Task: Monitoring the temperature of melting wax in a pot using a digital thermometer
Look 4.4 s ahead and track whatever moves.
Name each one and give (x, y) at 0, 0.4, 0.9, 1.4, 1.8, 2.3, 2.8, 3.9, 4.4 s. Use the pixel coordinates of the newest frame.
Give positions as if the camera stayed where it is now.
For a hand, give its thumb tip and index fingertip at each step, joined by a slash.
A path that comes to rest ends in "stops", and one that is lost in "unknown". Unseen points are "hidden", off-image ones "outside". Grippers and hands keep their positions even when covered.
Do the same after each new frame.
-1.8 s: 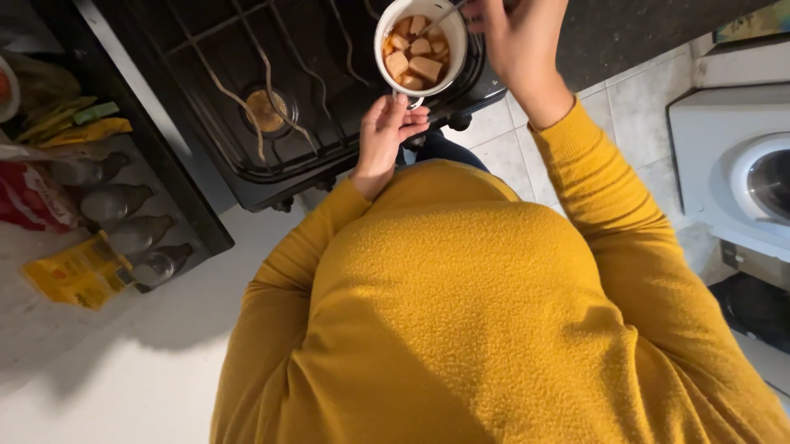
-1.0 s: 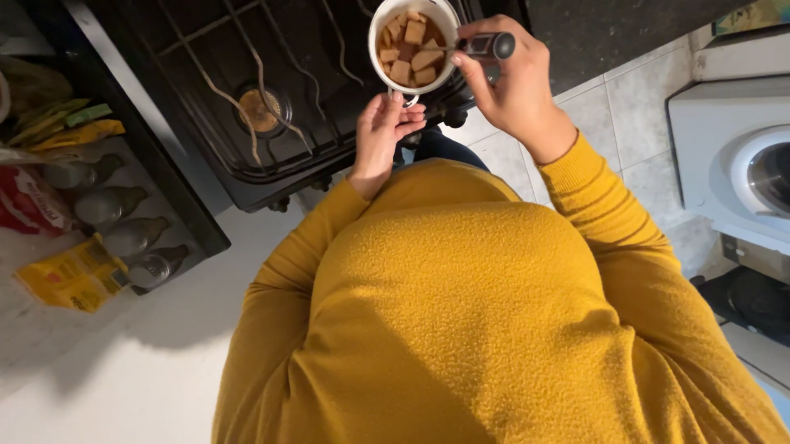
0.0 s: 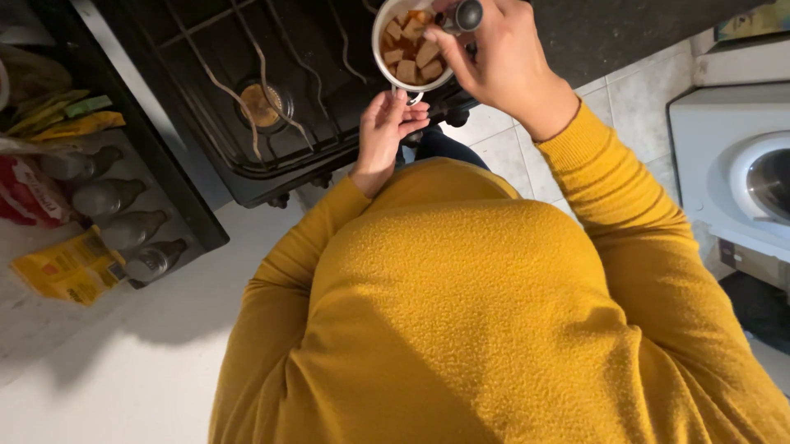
black digital probe thermometer: (456, 17) (448, 21) (432, 8) (478, 2) (480, 16) (464, 39) (461, 42) (482, 38) (478, 46)
right hand: (428, 28)/(447, 13) (421, 32)/(434, 13) (410, 23)/(424, 7) outside/(473, 30) (454, 21)/(464, 10) (434, 48)/(450, 33) (433, 54)/(441, 34) (450, 45)/(461, 41) (450, 52)/(459, 42)

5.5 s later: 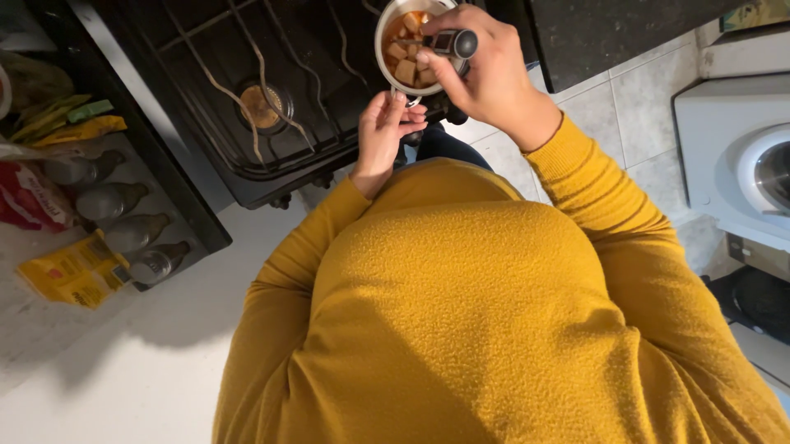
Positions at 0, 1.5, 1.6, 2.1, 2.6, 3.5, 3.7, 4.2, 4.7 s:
black digital probe thermometer: (448, 43) (511, 28) (505, 36) (496, 38) (456, 100) (494, 65) (514, 65) (512, 57) (495, 49)
right hand: (421, 53)/(430, 30) (482, 27)/(474, 44) (474, 37)/(472, 35) (467, 40)/(463, 39) (437, 100)/(440, 88) (472, 61)/(474, 53) (490, 58)/(496, 50) (490, 47)/(493, 42) (472, 44)/(479, 36)

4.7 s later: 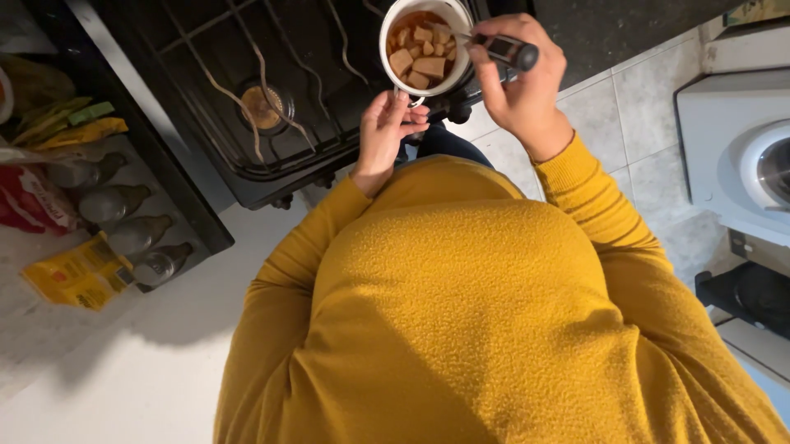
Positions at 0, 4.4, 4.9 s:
black digital probe thermometer: (500, 48) (448, 14) (528, 22)
right hand: (476, 43)/(483, 35) (424, 25)/(445, 28) (493, 33)/(486, 46)

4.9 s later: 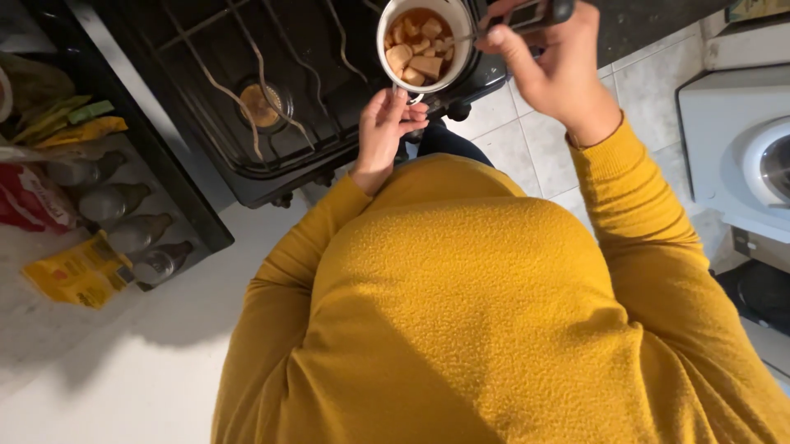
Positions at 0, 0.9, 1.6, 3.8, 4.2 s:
black digital probe thermometer: (525, 16) (504, 28) (464, 8) (457, 1) (463, 7)
right hand: (490, 28)/(484, 41) (475, 35)/(482, 20) (440, 22)/(456, 20) (441, 2)/(460, 3) (436, 14)/(451, 32)

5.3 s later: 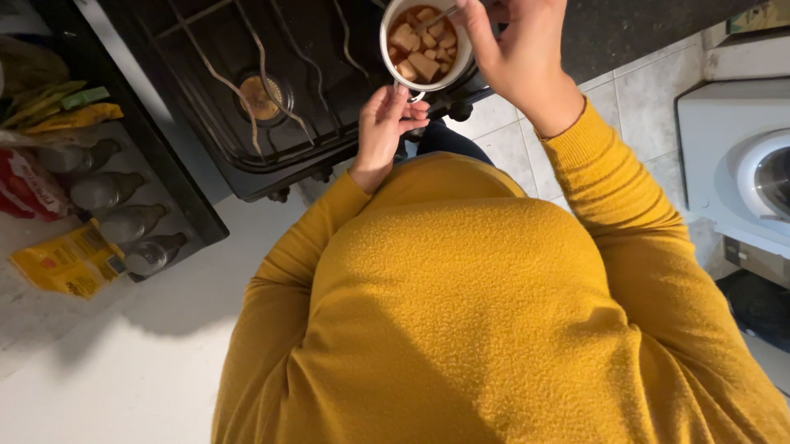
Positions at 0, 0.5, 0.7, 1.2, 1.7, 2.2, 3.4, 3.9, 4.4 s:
black digital probe thermometer: hidden (467, 6) (479, 31) (486, 20) (436, 10) hidden (490, 13) (458, 11) (431, 9)

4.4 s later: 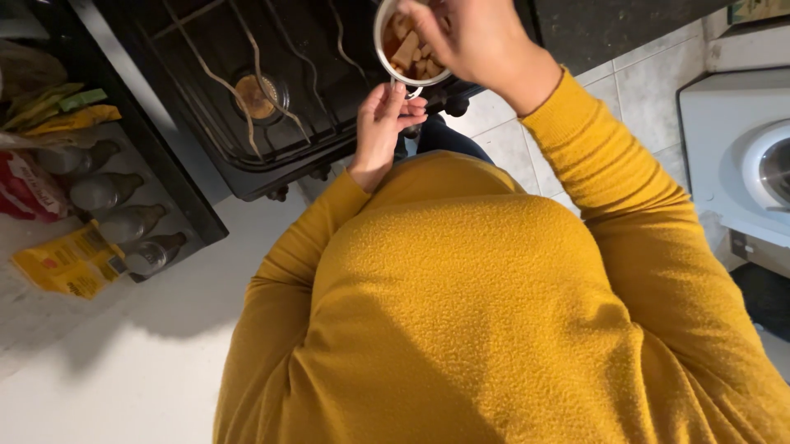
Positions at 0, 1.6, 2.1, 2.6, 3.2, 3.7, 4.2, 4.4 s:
black digital probe thermometer: (422, 4) hidden (451, 1) (465, 5) (466, 12) (465, 38) (478, 31) (485, 25)

